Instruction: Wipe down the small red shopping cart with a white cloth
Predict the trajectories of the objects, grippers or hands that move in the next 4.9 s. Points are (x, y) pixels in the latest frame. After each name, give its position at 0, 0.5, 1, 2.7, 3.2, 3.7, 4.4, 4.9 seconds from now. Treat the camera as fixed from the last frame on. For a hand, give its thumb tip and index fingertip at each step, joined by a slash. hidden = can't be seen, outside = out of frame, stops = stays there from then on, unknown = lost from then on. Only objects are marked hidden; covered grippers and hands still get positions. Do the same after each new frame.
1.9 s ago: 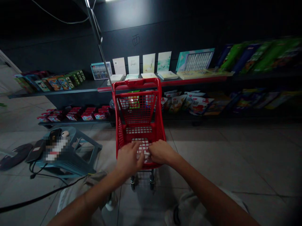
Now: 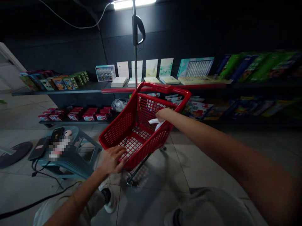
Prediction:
small red shopping cart: (141, 129) (150, 126) (150, 125) (147, 119) (149, 117) (150, 116) (150, 116) (153, 116)
white cloth: (157, 123) (163, 120) (170, 116) hidden (169, 130) (140, 144) (181, 127) (141, 149)
left hand: (126, 156)/(127, 154) (136, 157)/(133, 155) (133, 151)/(130, 151) (129, 132)/(124, 137) (132, 130)/(128, 135) (137, 131)/(132, 136) (136, 133)/(131, 138) (136, 134)/(131, 139)

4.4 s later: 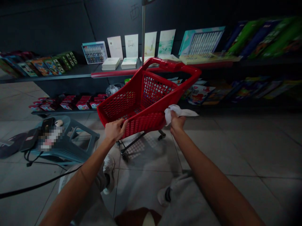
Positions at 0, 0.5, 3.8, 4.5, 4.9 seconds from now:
small red shopping cart: (143, 102) (146, 102) (149, 106) (148, 103) (146, 103)
white cloth: (176, 113) (134, 137) hidden (161, 112) (164, 105)
left hand: (127, 121)/(122, 127) (127, 122)/(123, 128) (122, 120)/(119, 127) (134, 117)/(135, 114) (133, 114)/(132, 117)
right hand: (168, 111)/(170, 111) (129, 136)/(129, 136) unknown

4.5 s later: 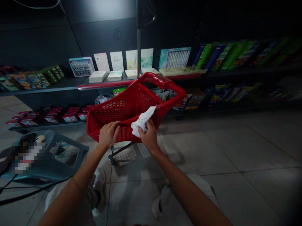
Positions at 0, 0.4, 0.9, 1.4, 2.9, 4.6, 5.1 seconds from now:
small red shopping cart: (131, 113) (129, 113) (123, 117) (123, 117) (117, 118) (119, 113) (117, 117)
white cloth: (143, 121) (145, 114) (158, 106) (173, 111) (152, 117) (128, 136) (160, 114)
left hand: (119, 127)/(120, 124) (118, 124)/(117, 127) (108, 121)/(108, 127) (106, 120)/(108, 124) (108, 129)/(106, 124) (108, 129)/(107, 125) (106, 126)/(106, 126)
right hand: (140, 127)/(140, 119) (148, 120)/(142, 110) (159, 112)/(159, 105) (166, 115)/(166, 111) (144, 121)/(147, 119) (127, 131)/(128, 132) (150, 117)/(153, 114)

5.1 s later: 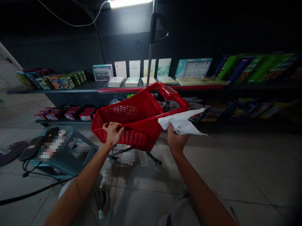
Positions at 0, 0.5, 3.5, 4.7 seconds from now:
small red shopping cart: (134, 121) (133, 125) (129, 124) (125, 125)
white cloth: (180, 122) (200, 116) (133, 124) (144, 119)
left hand: (123, 127)/(122, 128) (113, 126)/(114, 130) unknown
right hand: (170, 124)/(173, 122) (192, 121)/(191, 114) (142, 128)/(135, 124) (145, 124)/(145, 117)

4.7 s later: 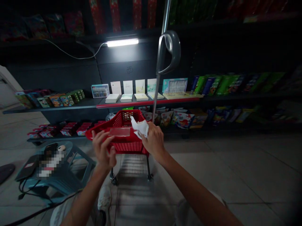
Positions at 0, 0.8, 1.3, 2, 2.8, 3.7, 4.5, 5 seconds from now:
small red shopping cart: (126, 133) (118, 128) (123, 129) (124, 131) (126, 131) (130, 129) (132, 130) (133, 130)
white cloth: (140, 127) (131, 89) (116, 126) (140, 128) (160, 125) (118, 137) (132, 143) (167, 133)
left hand: (114, 146)/(114, 137) (128, 135)/(127, 139) (107, 132)/(107, 137) (86, 129)/(91, 130) (85, 128)/(91, 123) (98, 129)/(111, 129) (97, 127)/(109, 126) (98, 127)/(110, 127)
right hand: (141, 131)/(141, 126) (132, 90)/(127, 86) (120, 130)/(116, 127) (145, 131)/(142, 126) (164, 132)/(162, 126) (124, 145)/(118, 137) (137, 145)/(133, 144) (163, 135)/(164, 131)

